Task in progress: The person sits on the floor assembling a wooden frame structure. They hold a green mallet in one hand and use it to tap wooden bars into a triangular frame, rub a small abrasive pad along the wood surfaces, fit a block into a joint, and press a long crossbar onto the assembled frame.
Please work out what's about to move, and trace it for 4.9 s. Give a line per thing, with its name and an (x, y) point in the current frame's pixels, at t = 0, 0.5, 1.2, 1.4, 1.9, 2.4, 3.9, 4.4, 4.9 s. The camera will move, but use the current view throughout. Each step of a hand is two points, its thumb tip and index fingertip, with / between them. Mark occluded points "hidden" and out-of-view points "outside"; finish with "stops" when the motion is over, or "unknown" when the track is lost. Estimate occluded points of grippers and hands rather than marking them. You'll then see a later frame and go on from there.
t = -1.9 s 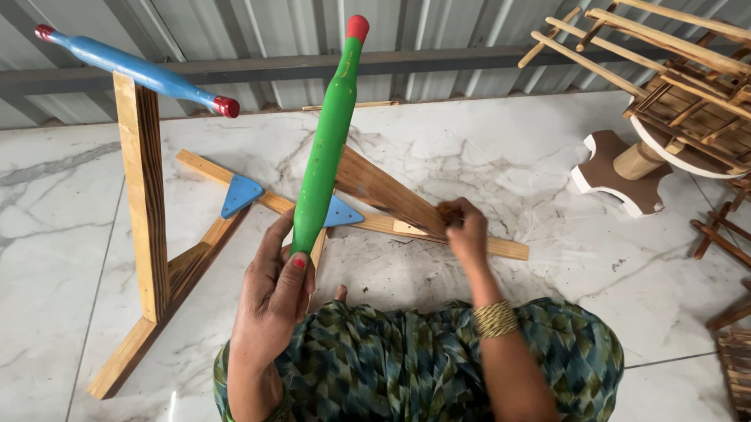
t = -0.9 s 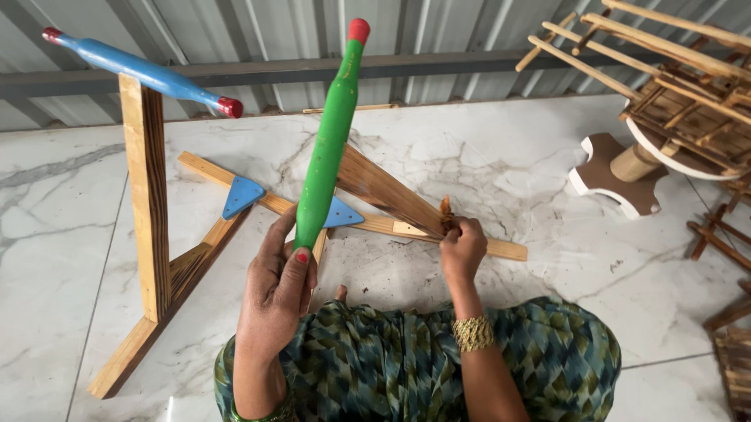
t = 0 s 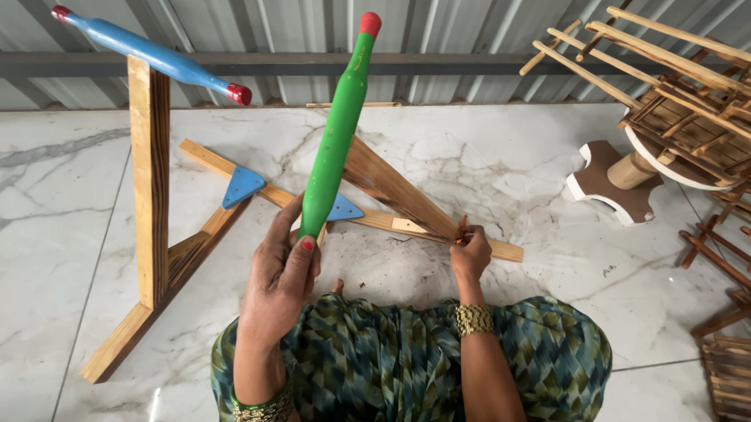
wooden walker frame with green handle: (381, 183) (363, 178) (378, 186) (388, 195) (401, 195) (377, 222) (389, 233) (405, 226) (378, 226)
small orange rubbing rag: (461, 231) (362, 157) hidden hidden hidden (409, 206) (451, 223) hidden hidden
left hand: (309, 238)/(304, 196) (308, 240)/(305, 198) (311, 259)/(299, 209) (322, 280)/(304, 226) (303, 264)/(306, 203) (335, 213)/(306, 209) (335, 191)/(312, 203) (340, 172)/(325, 185) (342, 168)/(326, 182)
right hand: (457, 243)/(463, 231) (382, 186)/(371, 158) (416, 183)/(403, 197) (424, 179)/(423, 208) (452, 183)/(439, 195) (423, 205)/(411, 197) (440, 220)/(446, 217) (335, 235)/(338, 226) (426, 229)/(429, 230)

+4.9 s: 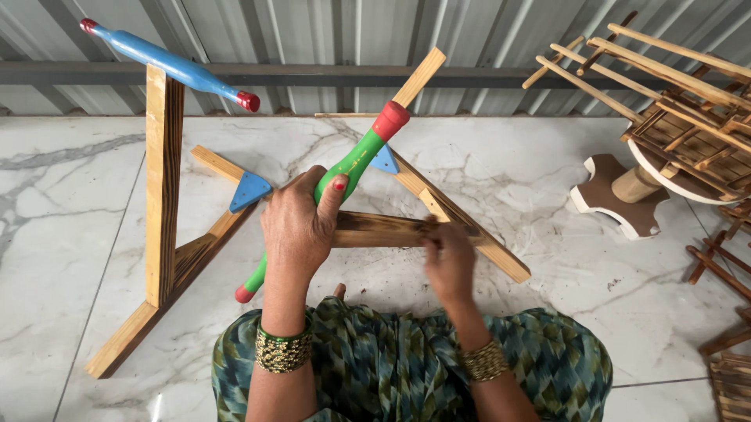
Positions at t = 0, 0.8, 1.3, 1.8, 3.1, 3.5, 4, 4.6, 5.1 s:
wooden walker frame with green handle: (378, 231) (375, 241) (390, 247) (393, 253) (395, 254) (387, 258) (393, 257) stops
small orange rubbing rag: hidden hidden hidden (421, 200) (451, 209) (445, 205) (437, 199) (428, 193) (436, 205)
left hand: (344, 173)/(329, 187) (331, 193)/(328, 206) (357, 206)/(320, 213) (345, 234)/(320, 237) (341, 246)/(321, 256) (339, 259)/(316, 262) (342, 263)/(322, 264) (341, 261)/(321, 260) (343, 255)/(321, 257)
right hand: (428, 237)/(431, 238) (409, 136)/(393, 141) (446, 228)/(440, 231) (424, 199)/(422, 195) (452, 208)/(453, 205) (389, 157)/(382, 154) (456, 211)/(452, 201) (432, 195)/(431, 196) (439, 209)/(438, 205)

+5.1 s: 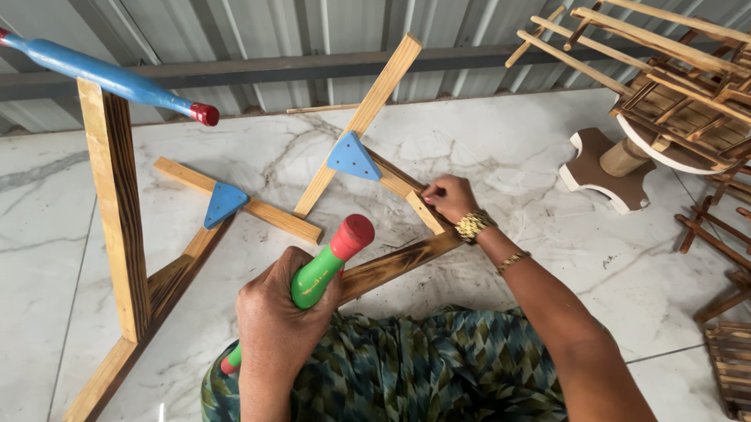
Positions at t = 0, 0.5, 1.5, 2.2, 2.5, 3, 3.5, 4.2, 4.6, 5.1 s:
wooden walker frame with green handle: (390, 266) (396, 265) (391, 266) (396, 263) (396, 263) (396, 256) (395, 258) (395, 255) (394, 251) (388, 240)
small orange rubbing rag: (425, 196) hidden hidden (389, 52) hidden hidden hidden hidden (381, 155) (441, 195)
left hand: (336, 272)/(312, 277) (335, 268)/(314, 273) (346, 280)/(325, 283) (350, 287)/(328, 287) (349, 280)/(328, 282) (346, 263)/(323, 266) (341, 274)/(320, 278) (342, 259)/(319, 262) (341, 249)/(318, 251) (346, 196)/(318, 201)
right hand: (428, 199)/(427, 195) (482, 232)/(482, 230) (379, 175)/(374, 173) (395, 71)/(389, 69) (371, 129)/(363, 126) (372, 114)/(363, 110) (386, 96)/(375, 87) (436, 201)/(434, 196) (385, 163)/(383, 159) (440, 212)/(439, 209)

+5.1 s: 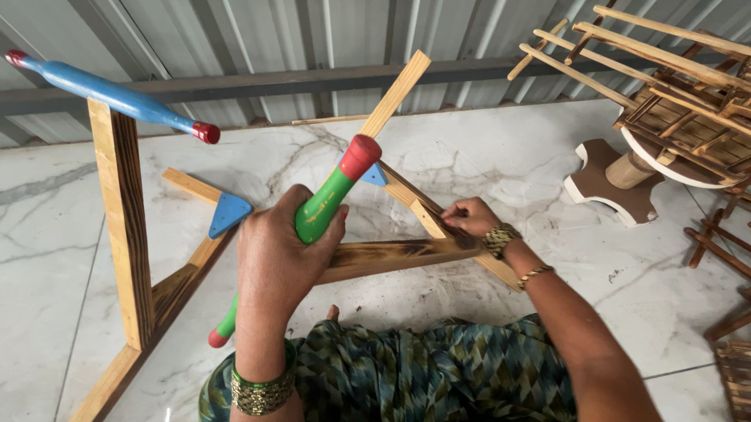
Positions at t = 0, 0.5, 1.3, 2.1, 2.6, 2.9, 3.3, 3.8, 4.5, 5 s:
wooden walker frame with green handle: (385, 256) (386, 248) (399, 241) (372, 221) (386, 217) (392, 215) (383, 213) (413, 226) (379, 249) (381, 241)
small orange rubbing rag: (445, 206) (502, 244) (340, 218) hidden hidden hidden hidden (344, 219) (362, 223) (393, 232)
left hand: (343, 211)/(315, 216) (358, 185)/(325, 187) (345, 146)/(326, 169) (359, 116)/(336, 137) (365, 104)/(346, 126) (371, 93)/(346, 120) (371, 101)/(350, 128) (364, 114)/(343, 139) (345, 186)/(329, 192) (359, 177)/(338, 179)
right hand: (443, 223)/(442, 219) (499, 248)/(500, 246) (342, 238)/(343, 224) (392, 221)/(383, 197) (460, 223)/(466, 219) (328, 234)/(337, 219) (431, 234)/(434, 230) (353, 216)/(350, 206) (435, 222)/(427, 229) (356, 247)/(358, 237)

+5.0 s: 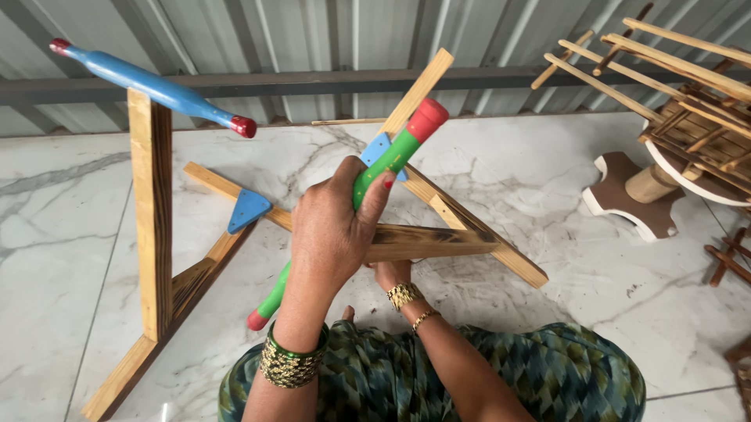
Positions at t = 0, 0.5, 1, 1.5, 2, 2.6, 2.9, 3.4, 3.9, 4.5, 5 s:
wooden walker frame with green handle: (408, 243) (399, 244) (398, 246) (396, 247) (404, 248) (421, 218) (426, 196) (442, 152) (478, 165) (418, 164) (405, 186)
small orange rubbing rag: (420, 234) (452, 245) (437, 241) (417, 236) (431, 172) (499, 240) hidden hidden hidden hidden (424, 204)
left hand: (391, 177)/(367, 179) (384, 171)/(366, 185) (376, 172)/(361, 193) (352, 165)/(359, 189) (379, 170)/(360, 187) (397, 126)/(362, 110) (395, 105)/(378, 43) (385, 209)/(357, 167) (435, 280)/(415, 261) (443, 332)/(445, 317) (374, 293)/(401, 285)
right hand: (370, 250)/(371, 240) (447, 242)/(448, 231) (427, 234)/(418, 229) (429, 223)/(417, 203) (447, 143)/(439, 131) (496, 238)/(493, 233) (467, 238)/(462, 219) (440, 224)/(454, 219) (451, 203)/(463, 198) (397, 192)/(414, 185) (415, 200)/(421, 182)

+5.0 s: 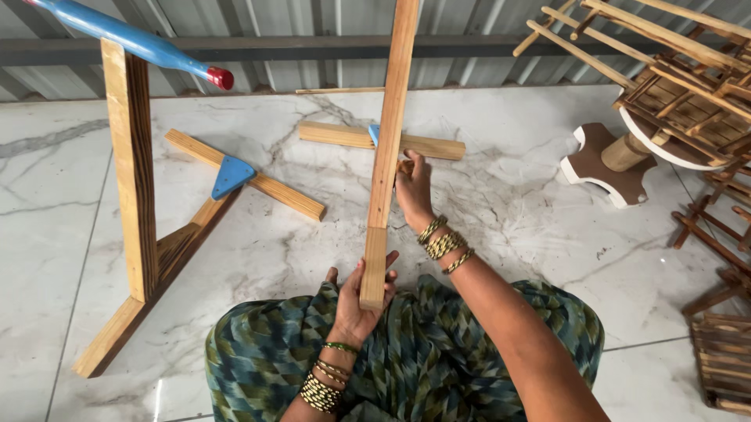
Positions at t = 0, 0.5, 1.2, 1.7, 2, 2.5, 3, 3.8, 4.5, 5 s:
wooden walker frame with green handle: (387, 152) (383, 151) (380, 147) (377, 154) (370, 159) (365, 160) (365, 164) (371, 165) stops
small orange rubbing rag: (405, 168) (354, 327) (375, 274) (380, 226) (371, 230) (370, 206) (395, 168) (388, 186) (357, 176) (356, 166)
left hand: (357, 256)/(383, 249) (343, 252)/(372, 261) (344, 253)/(346, 231) (348, 266)/(350, 240) (330, 270)/(336, 244) (314, 281)/(325, 255) (310, 305)/(316, 276) (331, 305)/(331, 275) (352, 301)/(348, 279) (357, 301)/(356, 279)
right hand: (398, 168)/(404, 150) (372, 309)/(350, 306) (376, 276)/(369, 262) (383, 199)/(381, 197) (374, 228)/(373, 222) (373, 195)/(368, 195) (397, 167)/(397, 158) (387, 176)/(382, 178) (363, 178)/(361, 181) (367, 166)/(366, 172)

